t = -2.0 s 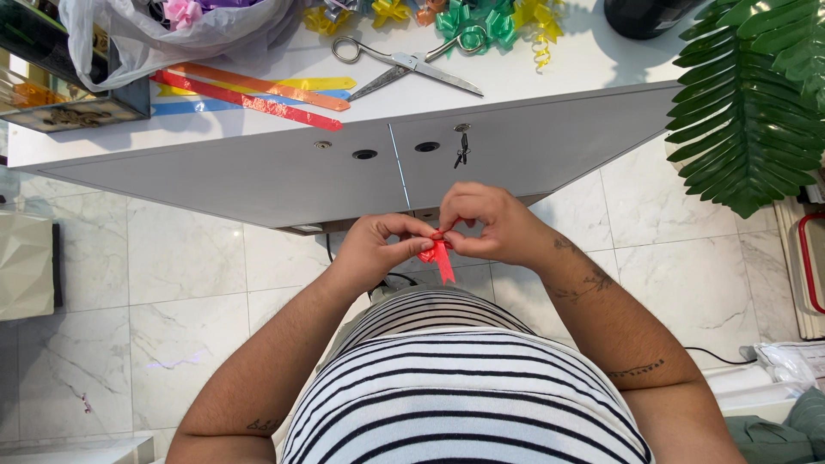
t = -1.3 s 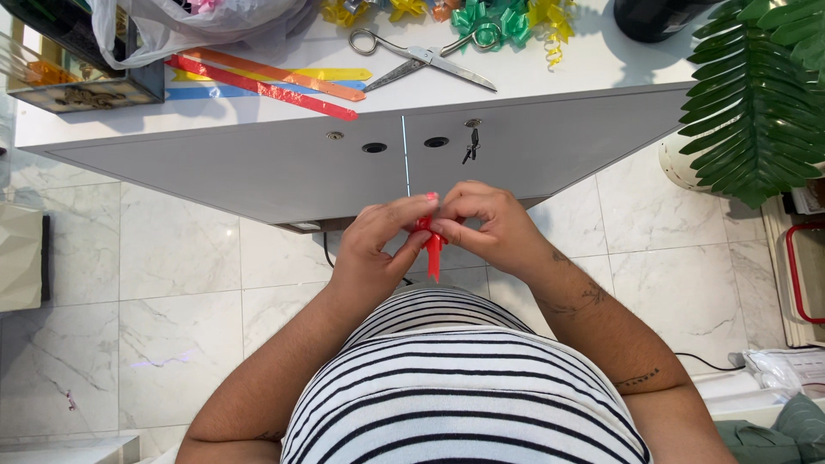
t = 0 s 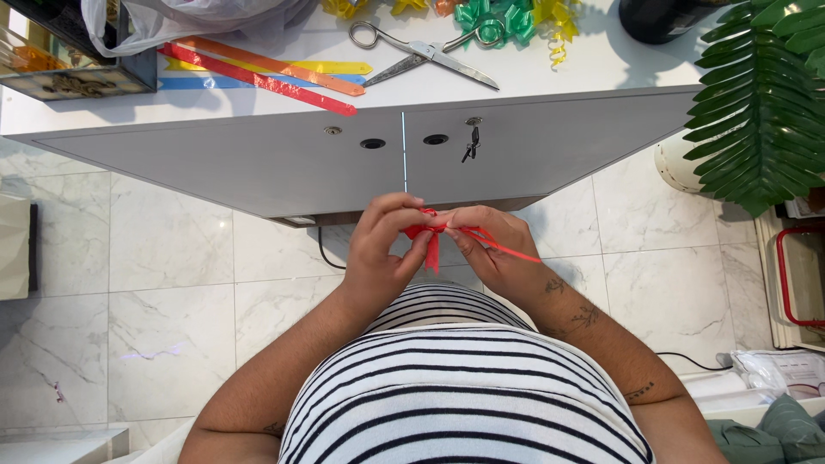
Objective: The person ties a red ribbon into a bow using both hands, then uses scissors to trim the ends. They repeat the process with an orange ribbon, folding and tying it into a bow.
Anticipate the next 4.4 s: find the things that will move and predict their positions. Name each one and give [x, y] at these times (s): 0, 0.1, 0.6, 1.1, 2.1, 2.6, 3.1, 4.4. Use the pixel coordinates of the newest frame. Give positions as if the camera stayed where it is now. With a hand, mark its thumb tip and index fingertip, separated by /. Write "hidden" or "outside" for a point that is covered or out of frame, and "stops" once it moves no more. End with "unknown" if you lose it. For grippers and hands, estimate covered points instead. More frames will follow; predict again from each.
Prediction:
red ribbon bow: [432, 228] [430, 228] [420, 225] [436, 234] [432, 252] [432, 271] [428, 265] [421, 257]
left hand: [430, 231]/[430, 214] [428, 231]/[430, 216] [423, 235]/[422, 226] [428, 234]/[425, 226] [425, 249]/[429, 244] [428, 270]/[424, 268] [431, 264]/[433, 263] [437, 259]/[441, 244]
right hand: [448, 230]/[445, 229] [451, 230]/[447, 229] [446, 233]/[446, 227] [470, 235]/[462, 232] [457, 242]/[455, 238] [471, 234]/[466, 233] [437, 262]/[435, 256] [450, 249]/[444, 243]

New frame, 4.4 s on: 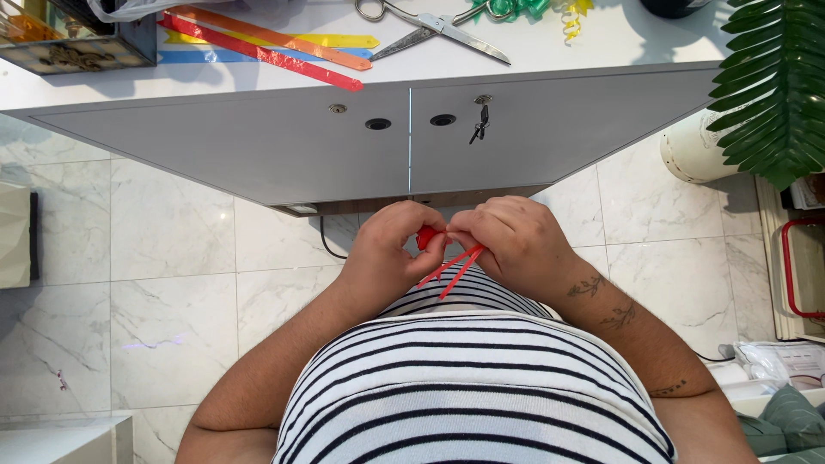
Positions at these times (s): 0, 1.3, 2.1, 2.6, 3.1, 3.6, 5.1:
red ribbon bow: [428, 238] [432, 246] [418, 236] [417, 235] [402, 220] [356, 190] [329, 143]
metal scissors: [434, 26] [434, 26] [434, 26] [434, 26] [434, 26] [434, 26] outside
left hand: [444, 241]/[450, 226] [418, 238]/[439, 234] [436, 234]/[442, 233] [435, 241]/[438, 223] [419, 221]/[420, 213] [371, 191]/[372, 186] [333, 127]/[345, 137]
right hand: [459, 230]/[452, 225] [457, 219]/[458, 214] [465, 219]/[461, 215] [460, 224]/[455, 219] [488, 189]/[479, 181] [394, 199]/[390, 148] outside

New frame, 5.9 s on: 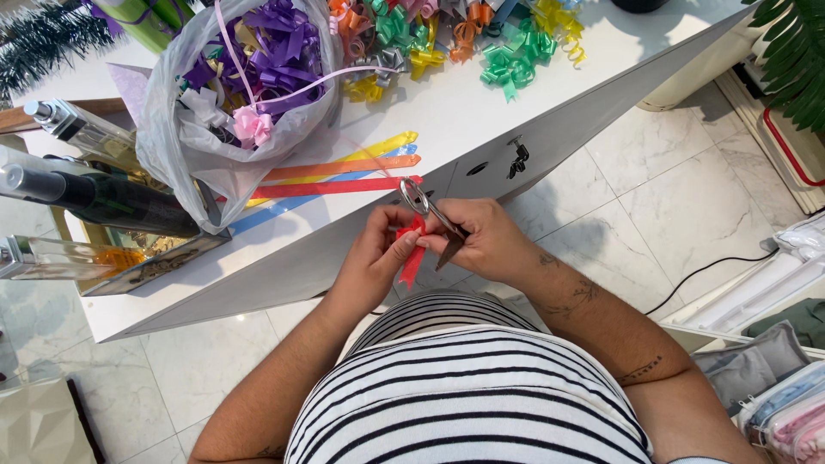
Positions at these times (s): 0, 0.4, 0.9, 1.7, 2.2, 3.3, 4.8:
red ribbon bow: [412, 237] [415, 236] [419, 229] [422, 233] [440, 219] [513, 206] [457, 266]
metal scissors: [442, 224] [456, 251] [468, 269] [561, 204] [623, 230] [581, 193] [491, 243]
left hand: [414, 234]/[413, 219] [413, 231]/[416, 248] [433, 248]/[418, 213] [418, 234]/[419, 225] [435, 219]/[421, 214] [522, 210]/[500, 219] [471, 269]/[470, 265]
right hand: [419, 241]/[422, 237] [430, 251]/[437, 242] [444, 259]/[436, 252] [526, 221]/[520, 207] [589, 242]/[592, 243] [572, 210]/[570, 207] [469, 268]/[480, 256]

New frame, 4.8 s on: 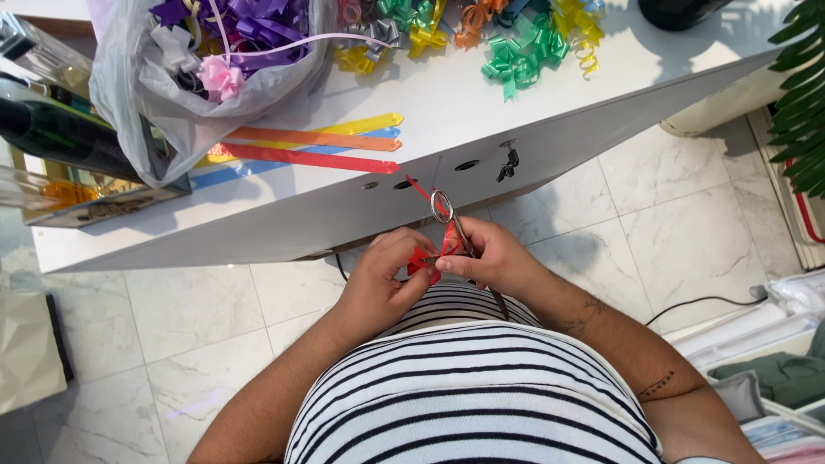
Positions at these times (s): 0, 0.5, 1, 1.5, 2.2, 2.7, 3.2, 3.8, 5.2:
red ribbon bow: [424, 262] [385, 270] [357, 271] [340, 266] [355, 270] [361, 246] [416, 196] [458, 160] [423, 153]
metal scissors: [464, 245] [441, 258] [440, 255] [476, 250] [535, 238] [549, 233] [530, 212] [525, 138] [507, 147]
left hand: [435, 268]/[436, 264] [388, 269]/[382, 273] [360, 272]/[360, 274] [344, 268]/[344, 267] [357, 270]/[361, 270] [353, 249]/[361, 238] [415, 211]/[415, 183] [469, 174]/[460, 146] [426, 165]/[416, 145]
right hand: [437, 265]/[451, 256] [424, 259]/[437, 270] [435, 251]/[442, 266] [469, 242]/[473, 260] [545, 222]/[528, 239] [552, 209]/[533, 214] [497, 228]/[515, 211] [481, 166]/[510, 153] [475, 163]/[492, 155]

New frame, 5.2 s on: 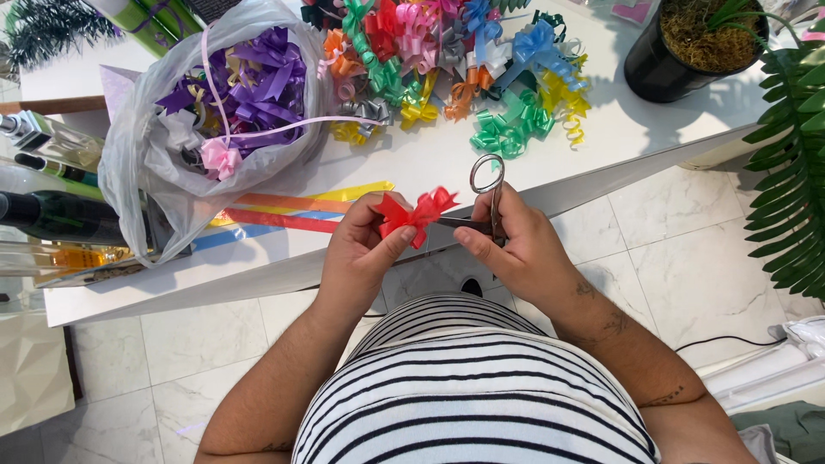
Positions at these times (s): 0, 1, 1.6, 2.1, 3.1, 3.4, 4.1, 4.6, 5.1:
red ribbon bow: [412, 217] [484, 115] [501, 54] [501, 54] [501, 54] [501, 54] hidden hidden hidden
metal scissors: [491, 219] [559, 195] [504, 197] [464, 169] stops
red pull-bow ribbon: [286, 222] [286, 222] [286, 222] [286, 222] [341, 261] [348, 292] [325, 319] [324, 326] [334, 326]
left hand: [415, 229]/[406, 209] [465, 135]/[486, 111] [479, 85]/[517, 36] [339, 219]/[353, 210] [295, 267]/[298, 259] [310, 293]/[310, 286] [335, 301]/[343, 295] [337, 306]/[320, 296] [340, 318]/[348, 309]
right hand: [461, 230]/[480, 220] [508, 212]/[525, 180] [468, 216]/[473, 187] [448, 162]/[438, 147] [446, 244]/[447, 239] [438, 288]/[432, 282] [355, 321]/[362, 312] [351, 328]/[357, 314] [361, 323]/[364, 317]

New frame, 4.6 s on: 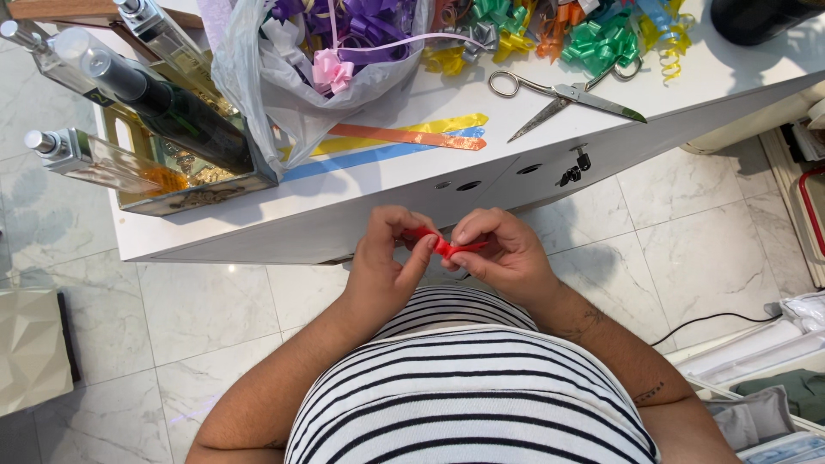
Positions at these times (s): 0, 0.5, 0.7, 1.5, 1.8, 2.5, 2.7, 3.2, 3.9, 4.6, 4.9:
red pull-bow ribbon: [443, 246] [460, 250] [451, 252] [428, 263] [425, 267] [430, 274] [435, 271] [433, 289] [425, 283] [435, 296] [445, 285]
left hand: [435, 238]/[419, 227] [442, 249]/[448, 241] [436, 244]/[440, 248] [430, 258]/[431, 243] [433, 258]/[432, 243] [437, 245]/[438, 237] [439, 250]/[441, 242] [436, 258]/[439, 256] [416, 255]/[415, 261] [425, 271]/[420, 277] [434, 271]/[433, 266]
right hand: [452, 259]/[460, 243] [460, 256]/[466, 248] [447, 267]/[450, 258] [438, 268]/[434, 255] [443, 265]/[441, 254] [440, 235]/[436, 237] [451, 219]/[442, 220] [473, 162]/[468, 162] [504, 122]/[506, 121] [582, 114]/[586, 114] [602, 169]/[619, 142]

